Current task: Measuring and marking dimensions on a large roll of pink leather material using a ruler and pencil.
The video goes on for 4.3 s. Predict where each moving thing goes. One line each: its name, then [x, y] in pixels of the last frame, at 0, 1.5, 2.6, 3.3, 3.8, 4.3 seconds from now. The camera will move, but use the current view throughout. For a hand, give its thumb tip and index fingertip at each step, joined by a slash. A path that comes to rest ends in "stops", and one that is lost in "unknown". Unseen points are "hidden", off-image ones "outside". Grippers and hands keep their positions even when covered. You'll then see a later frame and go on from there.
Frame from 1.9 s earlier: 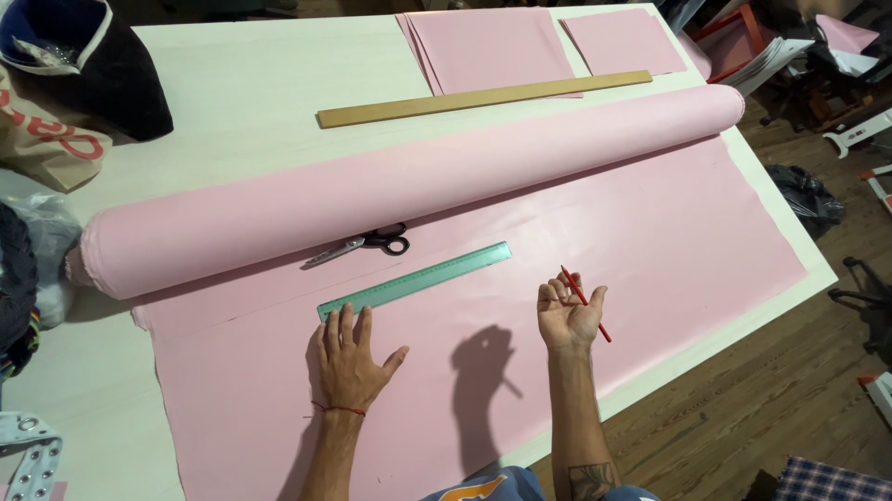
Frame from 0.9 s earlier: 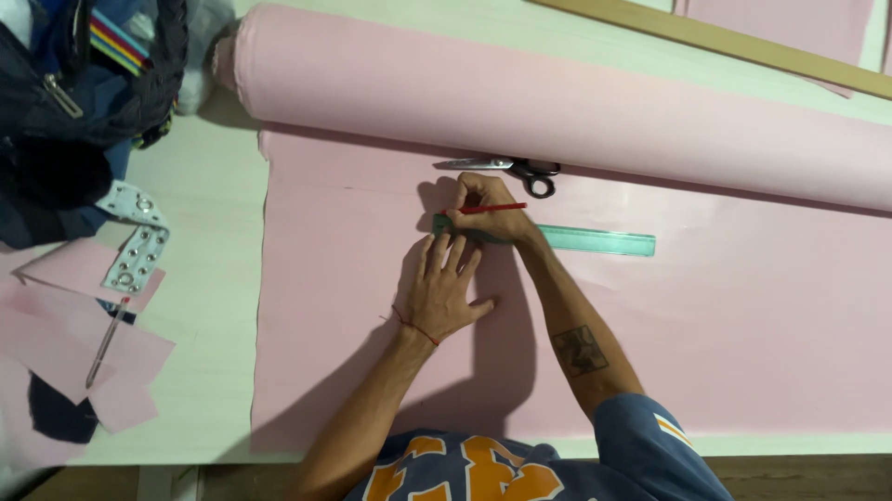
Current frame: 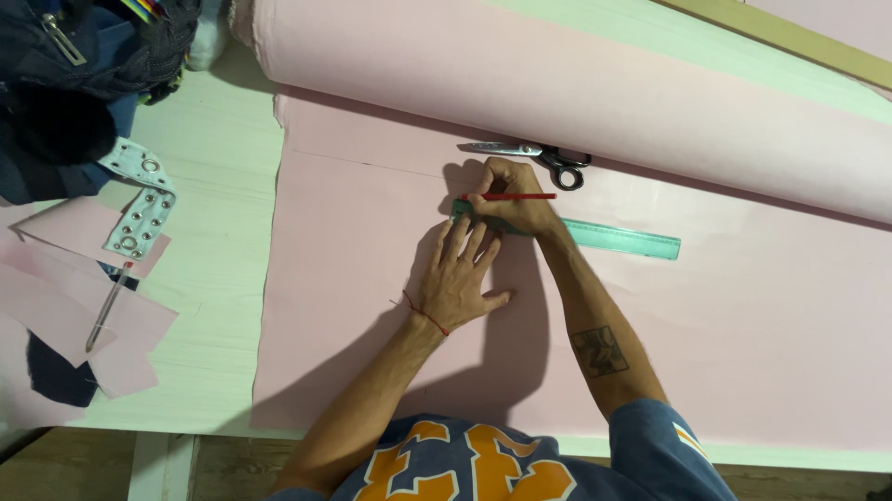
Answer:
green plastic ruler: [566, 232] [526, 299] [438, 342] stops
red pencil: [516, 196] [598, 278] [636, 321] [662, 340] stops
left hand: [507, 298]/[495, 243] [476, 327]/[451, 273] [396, 295]/[372, 256] [358, 288]/[325, 275] [358, 287]/[322, 275] [364, 296]/[330, 280]
right hand: [469, 202]/[480, 197] [601, 277]/[591, 264] [651, 339]/[648, 324] [663, 349]/[662, 347] stops

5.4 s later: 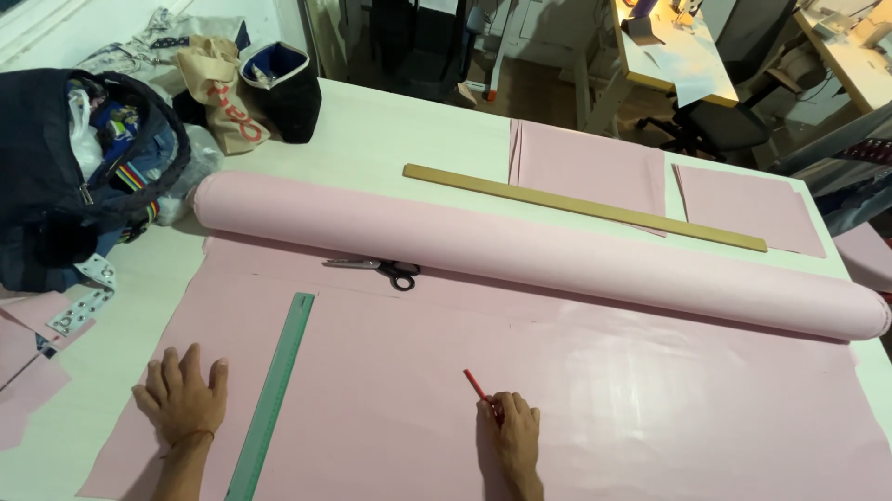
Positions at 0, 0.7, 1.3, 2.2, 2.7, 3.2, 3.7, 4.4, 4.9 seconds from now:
right hand: [482, 404]/[485, 406] [468, 412]/[494, 381] stops

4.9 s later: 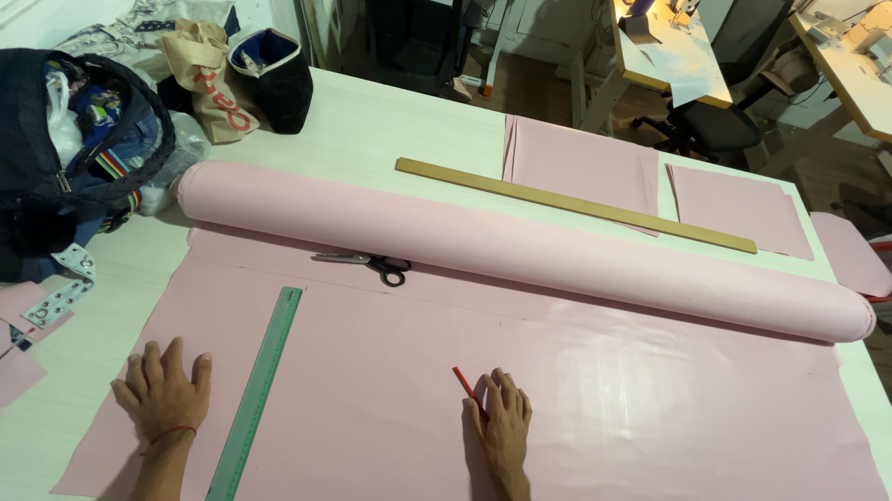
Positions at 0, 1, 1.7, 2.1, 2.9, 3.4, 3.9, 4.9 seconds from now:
green plastic ruler: [258, 392] [286, 392] [312, 378] [309, 380] [310, 390] [358, 400] [388, 421] [489, 451]
red pencil: [472, 395] [508, 373] [447, 435] [433, 438] [429, 447] [473, 481] [533, 467] outside
left hand: [205, 358]/[174, 342] [299, 410]/[297, 344] [294, 413]/[312, 340] [291, 418]/[309, 341] [299, 427]/[315, 350] [354, 438]/[361, 361] [395, 458]/[378, 390] outside/[491, 469]
right hand: [465, 401]/[484, 378] [505, 382]/[509, 376] [437, 445]/[435, 446] [423, 451]/[420, 451] [419, 457]/[417, 457] [465, 493]/[462, 487] [531, 481]/[524, 479] outside

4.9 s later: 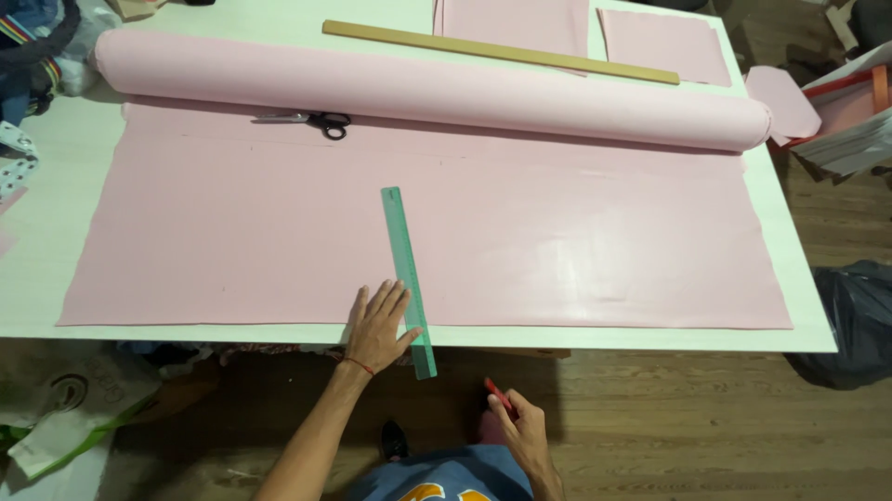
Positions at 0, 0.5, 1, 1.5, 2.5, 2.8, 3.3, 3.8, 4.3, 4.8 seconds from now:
green plastic ruler: [408, 281] [522, 269] [571, 261] [589, 256] [595, 260] [599, 262] [599, 262] [598, 263] [596, 260] [589, 258]
red pencil: [499, 395] [612, 370] [691, 342] [682, 337] [680, 331] [671, 339] [666, 340] [669, 335] [672, 332] [679, 325]
left hand: [421, 331]/[406, 290] [532, 313]/[518, 276] [579, 306]/[567, 270] [596, 284]/[574, 232] [601, 286]/[589, 230] [605, 286]/[592, 231] [605, 285]/[591, 233] [606, 287]/[593, 233] [603, 283]/[588, 232] [597, 282]/[581, 233]
right hand: [493, 400]/[500, 418] [603, 369]/[597, 377] [681, 329]/[664, 337] [679, 323]/[663, 329] [682, 318]/[671, 324] [674, 326]/[661, 332] [669, 327]/[657, 333] [672, 322]/[659, 330] [675, 320]/[664, 326] [682, 308]/[671, 319]

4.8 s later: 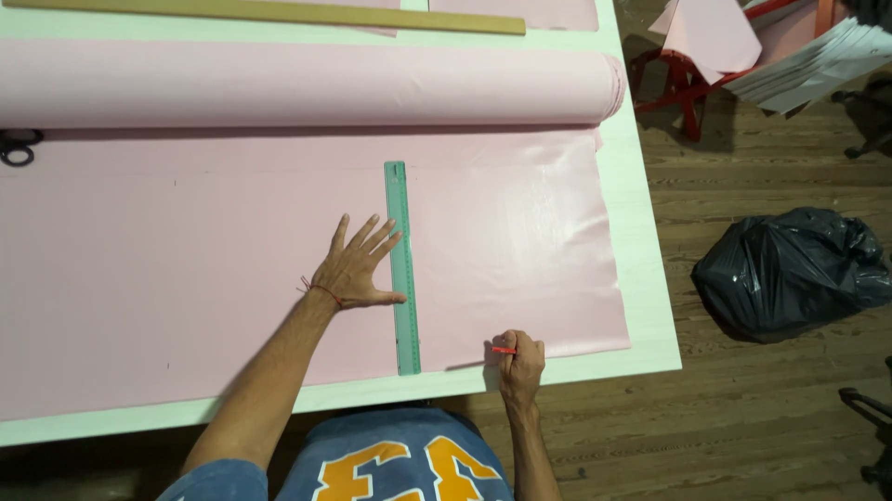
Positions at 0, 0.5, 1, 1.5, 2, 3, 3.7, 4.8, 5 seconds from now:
green plastic ruler: [403, 269] [403, 266] [403, 268] [401, 266] [402, 271] [396, 259] [229, 304] [169, 257] [168, 256]
red pencil: [505, 351] [507, 350] [508, 354] [542, 321] [445, 186] [452, 403] [448, 385] [277, 382] [274, 380]
left hand: [407, 301]/[398, 236] [406, 301]/[398, 236] [407, 304]/[400, 239] [407, 300]/[398, 235] [403, 299]/[400, 236] [399, 297]/[393, 231] [238, 346]/[223, 273] [165, 300]/[172, 227] [165, 300]/[173, 227]
right hand: [508, 330]/[500, 341] [509, 330]/[501, 339] [510, 334]/[502, 343] [528, 293]/[516, 300] [430, 175]/[437, 178] [415, 389]/[427, 388] [431, 358]/[425, 357] [274, 350]/[269, 346] [270, 348]/[267, 345]

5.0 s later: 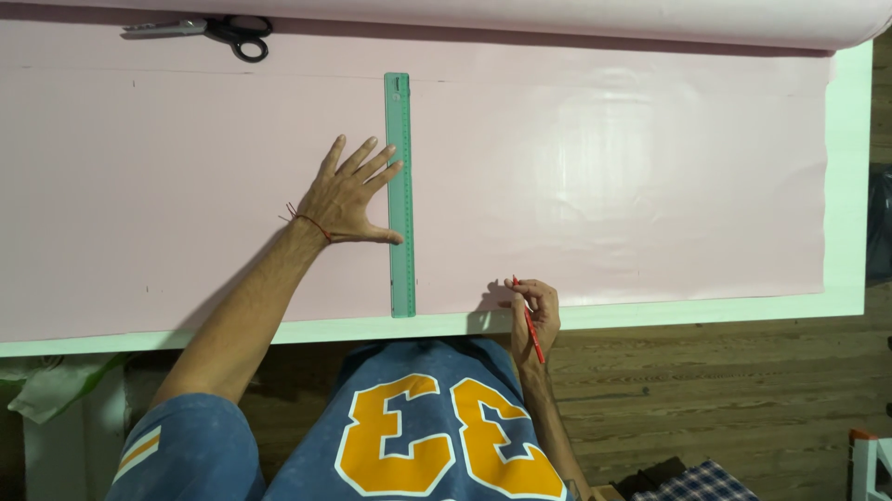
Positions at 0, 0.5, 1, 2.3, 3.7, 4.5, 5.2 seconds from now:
green plastic ruler: [400, 196] [400, 193] [400, 190] [400, 197] [353, 211] [118, 225] [120, 200]
red pencil: [530, 321] [528, 306] [525, 299] [438, 107] [514, 306] [336, 298] [242, 305]
left hand: [403, 242]/[398, 166] [402, 239]/[397, 163] [403, 237]/[397, 160] [402, 241]/[398, 166] [360, 257]/[345, 182] [130, 269]/[107, 183] [124, 248]/[117, 160]
right hand: [519, 291]/[516, 288] [517, 277]/[513, 273] [514, 270]/[510, 266] [421, 93]/[424, 91] [495, 289]/[491, 284] [318, 275]/[317, 259] [222, 294]/[231, 265]

